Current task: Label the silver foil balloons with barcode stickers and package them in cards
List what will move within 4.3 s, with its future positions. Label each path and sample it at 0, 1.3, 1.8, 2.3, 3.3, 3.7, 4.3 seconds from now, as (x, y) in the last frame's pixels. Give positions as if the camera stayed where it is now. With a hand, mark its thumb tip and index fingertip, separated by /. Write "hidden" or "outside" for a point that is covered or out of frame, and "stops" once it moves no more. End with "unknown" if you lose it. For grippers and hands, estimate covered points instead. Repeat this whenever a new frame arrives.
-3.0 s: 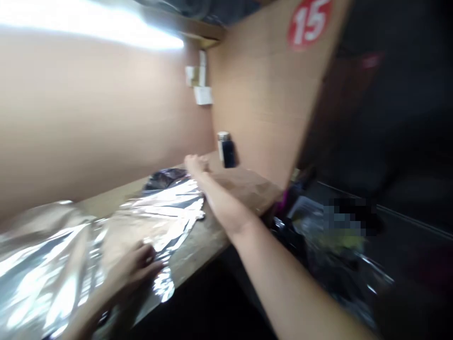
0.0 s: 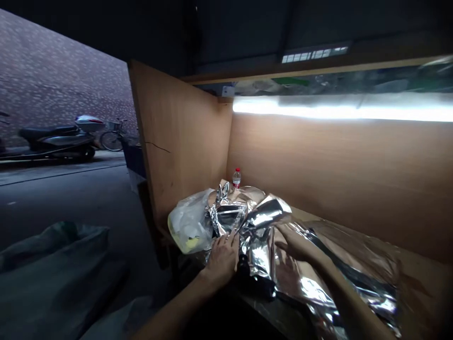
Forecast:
yellow barcode sticker sheet: hidden hidden (192, 242) (184, 240) (194, 256) (173, 337) outside
left hand: (240, 254)/(241, 236) (183, 248)/(185, 247) (186, 242)/(189, 236) (175, 239)/(181, 240) (168, 241)/(176, 238) unknown

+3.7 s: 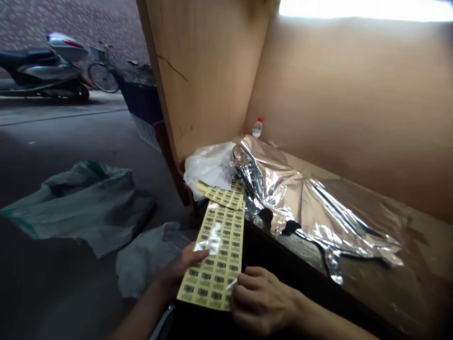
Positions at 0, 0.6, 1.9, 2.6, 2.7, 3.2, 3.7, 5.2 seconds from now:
yellow barcode sticker sheet: (214, 255) (250, 298) (350, 265) (338, 271) (337, 271) (338, 283) (327, 284) (416, 312)
silver foil balloon: (347, 222) (347, 222) (347, 222) (347, 222) (347, 222) (347, 222) (347, 222) (372, 212)
right hand: (234, 314)/(239, 311) (264, 300)/(255, 268) (370, 297)/(370, 288) (356, 268)/(345, 257) (356, 269)/(345, 259) (353, 276)/(343, 269) (370, 271)/(363, 269) (440, 316)/(427, 325)

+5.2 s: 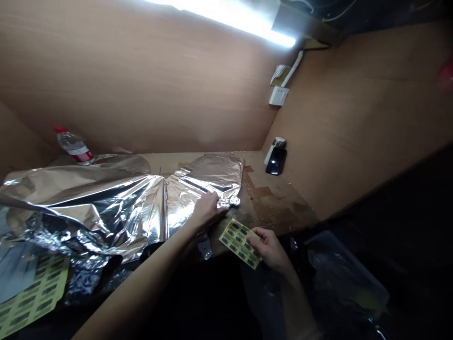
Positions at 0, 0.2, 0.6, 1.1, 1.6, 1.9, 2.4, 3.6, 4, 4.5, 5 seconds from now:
yellow barcode sticker sheet: (241, 243) (248, 242) (226, 199) (188, 252) (183, 265) (193, 291) (211, 261) (228, 197) (210, 205) (185, 263) (202, 278)
silver foil balloon: (204, 189) (207, 189) (184, 196) (80, 204) (80, 204) (80, 204) (80, 204) hidden hidden hidden hidden
silver foil balloon: hidden hidden hidden (201, 193) (201, 193) (201, 193) (201, 193) (76, 203) (86, 208) stops
right hand: (247, 236)/(248, 243) (255, 235)/(255, 244) (230, 191)/(230, 198) (198, 233)/(198, 244) (194, 245)/(188, 244) (197, 228)/(201, 230) (214, 258)/(215, 258) (231, 184)/(231, 187) (217, 191)/(221, 196) (187, 249)/(178, 243) (205, 221)/(204, 223)

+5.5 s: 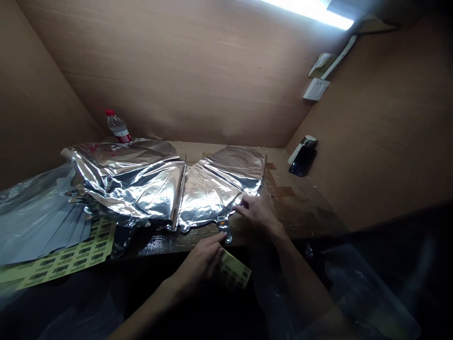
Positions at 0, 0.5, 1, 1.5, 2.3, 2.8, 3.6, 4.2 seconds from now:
yellow barcode sticker sheet: (232, 269) (255, 252) (246, 212) (248, 225) (244, 211) (245, 201) (210, 235) (211, 275)
silver foil balloon: (221, 184) (230, 181) (232, 179) (233, 179) (172, 177) (128, 175) stops
left hand: (222, 251)/(228, 252) (239, 198)/(231, 198) (226, 181)/(221, 188) (234, 197)/(231, 197) unknown
right hand: (230, 212)/(234, 211) (261, 237)/(261, 243) (246, 202)/(243, 203) (249, 214)/(240, 209) (247, 204)/(249, 205) (251, 188)/(249, 192) (228, 224)/(221, 219) (221, 213)/(222, 215)

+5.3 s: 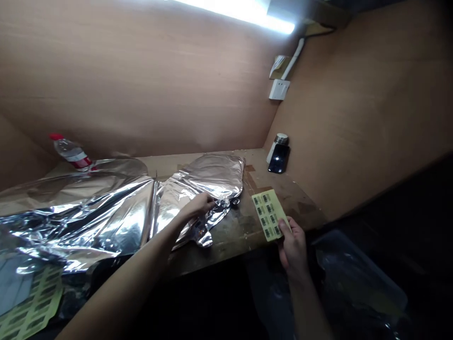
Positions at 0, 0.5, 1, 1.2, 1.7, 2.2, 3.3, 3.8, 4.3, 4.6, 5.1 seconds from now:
yellow barcode sticker sheet: (270, 214) (239, 184) (193, 248) (184, 264) (176, 282) (175, 287) (217, 261) (225, 249) (224, 244) (233, 243) (225, 239)
silver foil balloon: (198, 194) (165, 187) (90, 214) stops
silver foil balloon: hidden hidden (194, 199) (194, 199) (194, 199) (194, 199) (197, 195) (207, 192) (205, 187) (207, 189) (195, 197)
left hand: (216, 207)/(210, 211) (158, 181)/(160, 187) unknown
right hand: (278, 219)/(277, 221) (238, 189)/(236, 189) (208, 238)/(204, 240) (195, 255)/(186, 244) (190, 262)/(188, 266) (189, 264)/(178, 262) (224, 252)/(228, 259) (233, 240)/(237, 244) (225, 227)/(226, 230) (233, 225)/(235, 230) (223, 223)/(225, 226)

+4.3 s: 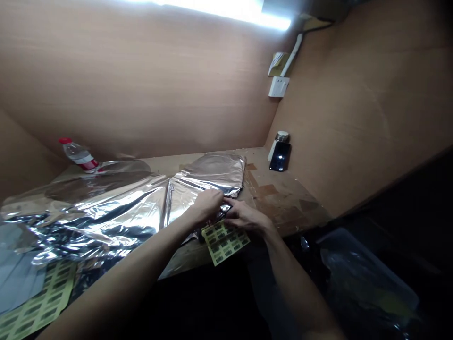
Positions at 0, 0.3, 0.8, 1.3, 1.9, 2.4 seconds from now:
yellow barcode sticker sheet: (225, 241) (233, 240) (226, 237) (219, 276) (183, 293) (183, 292)
silver foil balloon: (205, 186) (207, 187) (195, 195) (71, 223) stops
left hand: (219, 210)/(220, 204) (221, 200)/(215, 202) (187, 188)/(188, 185) (135, 247)/(141, 232) (175, 261)/(178, 270) (172, 260)/(178, 270)
right hand: (225, 225)/(227, 228) (233, 223)/(235, 227) (224, 220)/(226, 223) (224, 248)/(228, 254) (189, 263)/(183, 265) (189, 260)/(179, 254)

